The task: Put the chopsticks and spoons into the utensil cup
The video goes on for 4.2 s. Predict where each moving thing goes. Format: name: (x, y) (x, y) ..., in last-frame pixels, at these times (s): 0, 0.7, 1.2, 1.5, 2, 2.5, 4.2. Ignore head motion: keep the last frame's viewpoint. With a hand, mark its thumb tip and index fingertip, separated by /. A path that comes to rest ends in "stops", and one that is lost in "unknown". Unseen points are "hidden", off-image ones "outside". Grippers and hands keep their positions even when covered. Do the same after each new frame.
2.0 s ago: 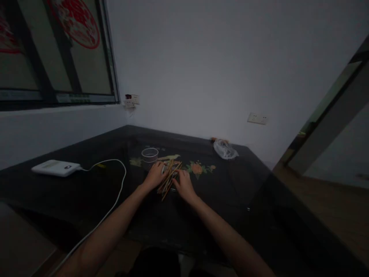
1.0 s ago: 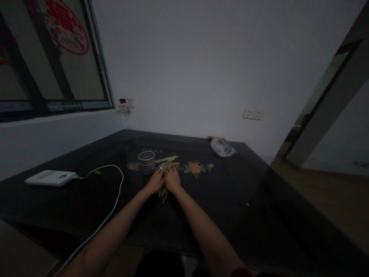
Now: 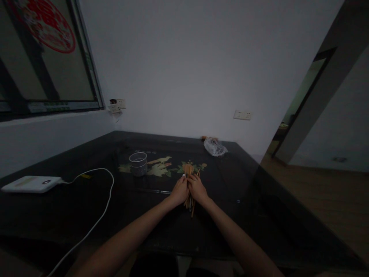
clear plastic cup: (138, 164) (138, 164) (138, 164) (138, 164) (138, 164) (138, 164) (154, 169)
bundle of wooden chopsticks: (189, 190) (200, 197) stops
white ceramic spoon: (184, 177) (192, 179) (193, 177) (195, 177) (196, 182) (193, 189) (193, 189)
left hand: (188, 187)/(191, 179) (196, 192)/(198, 181) (196, 193)/(198, 179) (197, 192)/(199, 177) (197, 188)/(199, 175) (158, 157)/(157, 147) (148, 172)/(150, 166)
right hand: (189, 183)/(184, 179) (199, 188)/(193, 182) (199, 187)/(193, 180) (202, 184)/(198, 177) (206, 181)/(203, 172) (188, 169)/(188, 160) unknown

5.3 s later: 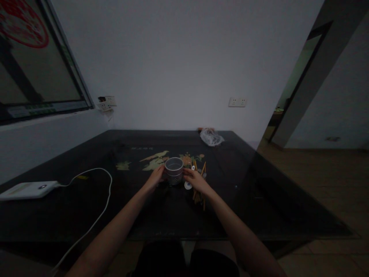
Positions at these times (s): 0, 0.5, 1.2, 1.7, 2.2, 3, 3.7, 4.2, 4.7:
pair of wooden chopsticks: hidden hidden hidden hidden hidden (203, 181) (205, 180) (208, 174) (208, 165)
left hand: (167, 165)/(170, 166) (166, 166)/(169, 165) (160, 160)/(163, 159) (175, 172)/(181, 170) (197, 187)/(193, 189) (198, 191)/(193, 193) (199, 192)/(195, 194) (197, 188)/(195, 192) (196, 179)/(195, 184)
right hand: (183, 177)/(179, 169) (182, 179)/(179, 169) (195, 167)/(190, 164) (208, 166)/(206, 164) (208, 173)/(210, 174) (205, 180)/(207, 175) (211, 177)/(212, 172) (213, 172)/(215, 167) (207, 162)/(206, 158)

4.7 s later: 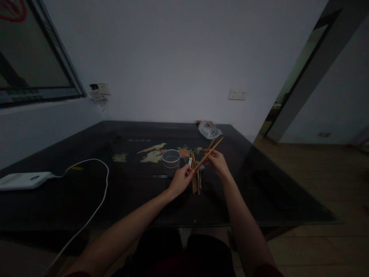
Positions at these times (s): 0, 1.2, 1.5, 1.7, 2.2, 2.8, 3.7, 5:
pair of wooden chopsticks: (206, 157) (201, 153) (194, 156) (194, 157) (195, 158) (196, 160) (198, 146) (171, 145)
left hand: (194, 171)/(193, 175) (195, 173)/(195, 174) (193, 171)/(193, 172) (193, 172)/(192, 173) (193, 173)/(193, 173) (194, 172)/(195, 170) (177, 170)/(169, 152) (175, 170)/(170, 154)
right hand: (204, 154)/(204, 151) (199, 154)/(199, 152) (192, 161)/(191, 158) (192, 162)/(191, 160) (193, 161)/(192, 158) (193, 161)/(193, 160) (197, 142)/(197, 141) (168, 144)/(170, 143)

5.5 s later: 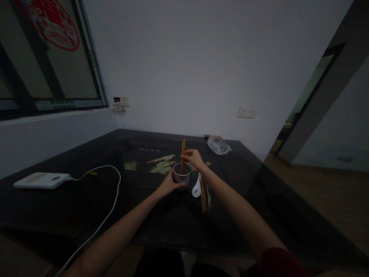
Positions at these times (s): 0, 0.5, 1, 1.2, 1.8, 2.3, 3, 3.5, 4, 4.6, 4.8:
white ceramic spoon: (197, 187) (197, 187) (197, 187) (197, 187) (197, 187) (197, 187) (197, 187) (198, 185) (196, 185) (199, 178) (210, 175)
left hand: (185, 184)/(180, 167) (185, 184)/(180, 167) (185, 184)/(180, 167) (186, 185)/(180, 167) (181, 177)/(171, 157) (206, 194)/(206, 192) (197, 197)/(196, 192) (195, 196)/(195, 192) (195, 196)/(195, 193) (201, 197)/(202, 194) (205, 199)/(206, 197)
right hand: (179, 156)/(182, 156) (179, 155)/(183, 156) (186, 152)/(187, 153) (199, 156)/(198, 159) (212, 175)/(211, 179) (211, 179)/(211, 182) (203, 181)/(203, 179) (198, 178)/(201, 180) (195, 178)/(197, 181) (198, 172)/(199, 175) (211, 167)/(211, 170)

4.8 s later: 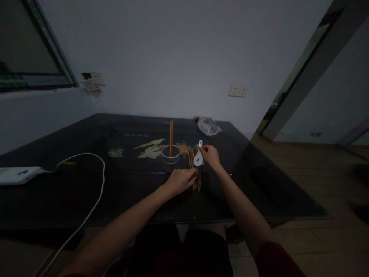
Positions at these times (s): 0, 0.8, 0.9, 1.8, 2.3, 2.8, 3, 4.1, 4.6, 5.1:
white ceramic spoon: (199, 155) (214, 167) (214, 167) (220, 168) (221, 169) (222, 157) stops
left hand: (195, 178)/(195, 176) (195, 178)/(193, 179) (195, 178)/(194, 179) (200, 178)/(193, 180) (201, 179)/(195, 182) (204, 174)/(200, 178) (208, 175)/(204, 179) (205, 177)/(202, 180) (203, 178)/(202, 178) (194, 168)/(191, 170)
right hand: (200, 149)/(200, 151) (209, 160)/(209, 163) (209, 161)/(209, 163) (209, 160)/(210, 164) (209, 160)/(210, 164) (211, 157)/(212, 161) (206, 159)/(207, 165) (204, 167)/(205, 169) stops

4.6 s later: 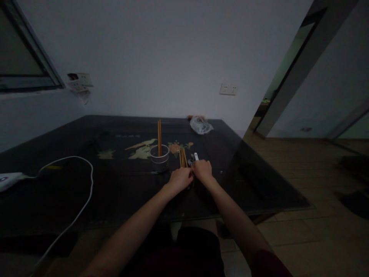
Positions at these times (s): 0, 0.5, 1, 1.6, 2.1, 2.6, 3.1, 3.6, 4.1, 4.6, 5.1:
pair of wooden chopsticks: hidden (182, 169) (182, 170) (180, 171) (178, 171) (182, 164) (190, 158) (168, 156) (168, 158) (153, 151) (141, 123)
small metal spoon: (193, 168) (193, 174) (193, 174) (193, 174) (193, 174) (193, 177) (193, 177) (193, 177) (193, 177) (193, 177) hidden
left hand: (192, 176)/(191, 177) (183, 167)/(181, 169) (183, 168)/(178, 167) (181, 170)/(177, 169) (180, 171)/(176, 171) (183, 166)/(179, 166) (187, 163)/(184, 165) (167, 151)/(168, 150) (168, 155)/(169, 155) (151, 144)/(151, 143) (140, 114)/(140, 114)
right hand: (193, 165)/(196, 166) (193, 163)/(195, 165) (191, 161)/(192, 165) (190, 161)/(192, 165) (190, 161)/(191, 165) (186, 159)/(186, 165) (186, 156)/(187, 162) (167, 163)/(167, 166) (168, 166)/(167, 170) (170, 154)/(168, 154) (162, 169)/(165, 150)

